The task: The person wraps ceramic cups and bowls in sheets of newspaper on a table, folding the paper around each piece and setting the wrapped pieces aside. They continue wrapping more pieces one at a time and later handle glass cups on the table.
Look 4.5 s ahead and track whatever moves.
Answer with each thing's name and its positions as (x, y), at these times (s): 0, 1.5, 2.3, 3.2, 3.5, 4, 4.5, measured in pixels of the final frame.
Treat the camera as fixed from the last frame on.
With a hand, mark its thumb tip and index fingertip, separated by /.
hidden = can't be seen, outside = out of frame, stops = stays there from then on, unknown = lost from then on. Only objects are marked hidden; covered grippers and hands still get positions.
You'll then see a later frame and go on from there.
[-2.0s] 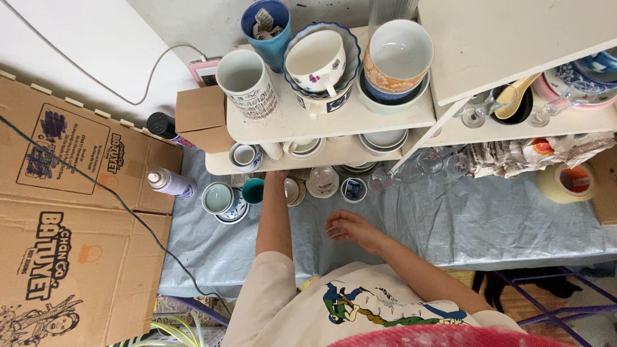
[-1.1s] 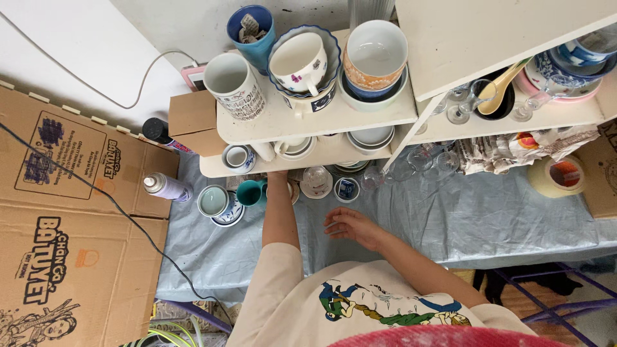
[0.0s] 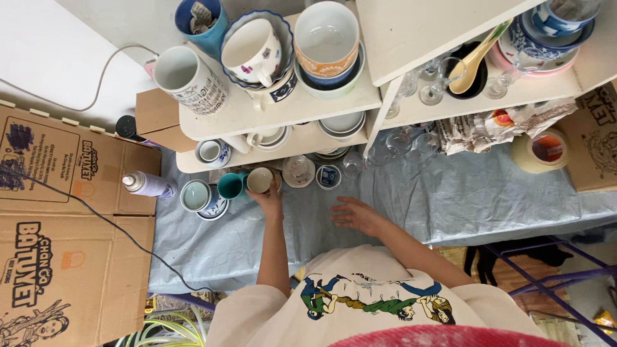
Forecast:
left hand: (274, 179)/(245, 185) (352, 173)/(347, 157) (373, 170)/(376, 155) (397, 159)/(401, 152) (376, 168)/(375, 151) (368, 164)/(374, 157) (360, 173)/(352, 157)
right hand: (343, 203)/(338, 198) (407, 160)/(412, 150) (404, 160)/(399, 150) (423, 154)/(416, 149) (422, 157)/(416, 145) (410, 164)/(410, 148) (379, 167)/(373, 155)

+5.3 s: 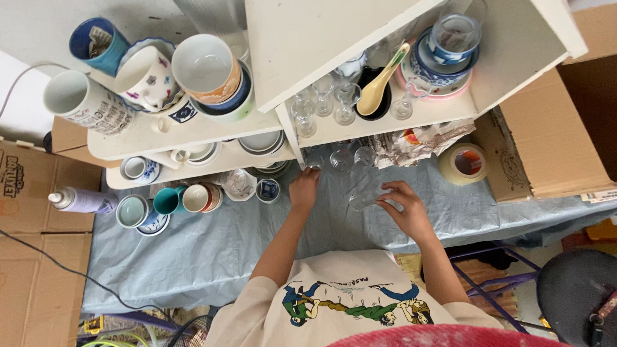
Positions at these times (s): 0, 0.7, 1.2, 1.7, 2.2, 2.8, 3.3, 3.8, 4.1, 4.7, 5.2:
tall narrow clear glass: (368, 198) (427, 163) (355, 158) (342, 171) (332, 175) (333, 176) (328, 180) (326, 183) (326, 182) (313, 174) (309, 181)
small clear stemmed glass: (408, 99) (408, 99) (408, 99) (408, 99) (408, 99) (408, 99) (408, 99) (408, 99) (409, 96) (352, 118) (327, 109)
left hand: (316, 178)/(319, 173) (376, 201)/(374, 164) (374, 174)/(364, 160) (361, 186)/(351, 172) (349, 189)/(338, 176) (349, 188)/(339, 177) (346, 189)/(336, 178) (345, 192)/(334, 183) (345, 191)/(335, 181) (331, 179)/(319, 173) (327, 183)/(313, 176)
right hand: (379, 205)/(380, 198) (442, 179)/(448, 169) (439, 110)/(435, 94) (442, 116)/(447, 96) (432, 32)/(452, 10) (433, 48)/(454, 24) (354, 116)/(359, 107) (359, 117)/(360, 105) (394, 104)/(400, 79) (346, 129)/(350, 119) (318, 115)/(323, 107)

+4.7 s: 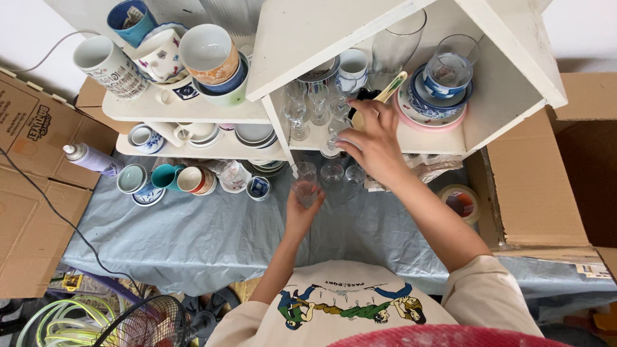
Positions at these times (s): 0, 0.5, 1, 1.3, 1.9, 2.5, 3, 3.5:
tall narrow clear glass: (307, 187) (300, 192) (312, 185) (361, 174) (400, 114) (399, 120) stops
small clear stemmed glass: (336, 135) (320, 124) (340, 125) stops
left hand: (322, 196)/(312, 187) (317, 198)/(306, 188) (331, 200)/(321, 186) (367, 195)/(357, 165) (375, 168)/(365, 138) (346, 182)/(351, 172) (388, 213)/(394, 193) (305, 213)/(313, 201)
right hand: (338, 148)/(344, 139) (319, 131)/(325, 125) (326, 191)/(324, 154) (366, 188)/(378, 177) (395, 124)/(413, 113) (442, 174)/(445, 165) (435, 218)/(449, 207) (410, 241)/(413, 220)

